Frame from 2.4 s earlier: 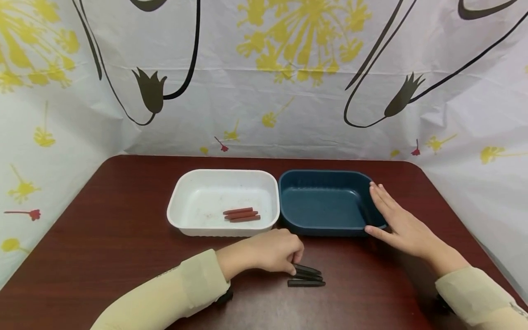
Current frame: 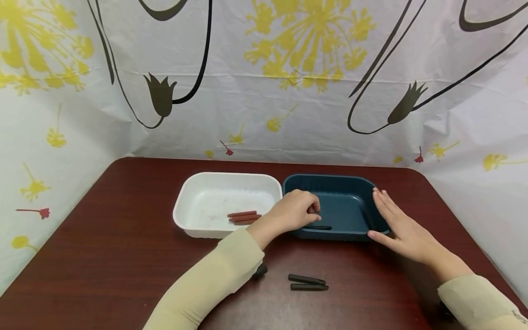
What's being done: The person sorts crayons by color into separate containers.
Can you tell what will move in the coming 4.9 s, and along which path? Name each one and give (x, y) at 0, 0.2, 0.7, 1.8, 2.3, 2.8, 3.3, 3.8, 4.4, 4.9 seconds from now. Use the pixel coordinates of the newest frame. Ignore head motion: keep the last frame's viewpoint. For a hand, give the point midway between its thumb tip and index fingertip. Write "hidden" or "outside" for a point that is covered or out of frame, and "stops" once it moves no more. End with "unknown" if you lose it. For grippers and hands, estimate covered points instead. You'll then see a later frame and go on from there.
black crayon: (307, 279) (307, 279) (307, 279) (312, 278) (313, 281) (322, 273) (324, 243) (328, 219) (320, 207) (321, 218)
left hand: (325, 217) (328, 219) (330, 250) (310, 282) (307, 280) (314, 271) (320, 244) (324, 225) (321, 212) (322, 211)

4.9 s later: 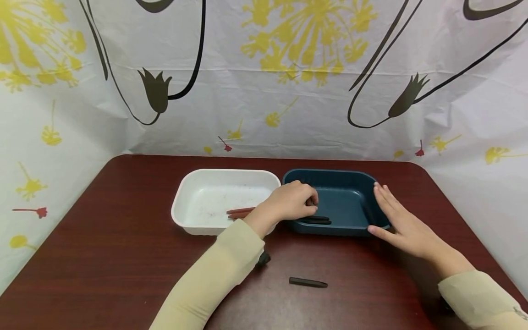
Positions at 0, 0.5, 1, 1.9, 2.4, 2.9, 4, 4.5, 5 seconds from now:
black crayon: (308, 282) (308, 282) (308, 282) (308, 282) (312, 282) (312, 282) (319, 252) (318, 213) (318, 203)
left hand: (322, 207) (324, 213) (325, 232) (315, 281) (306, 283) (304, 281) (309, 254) (311, 220) (315, 211)

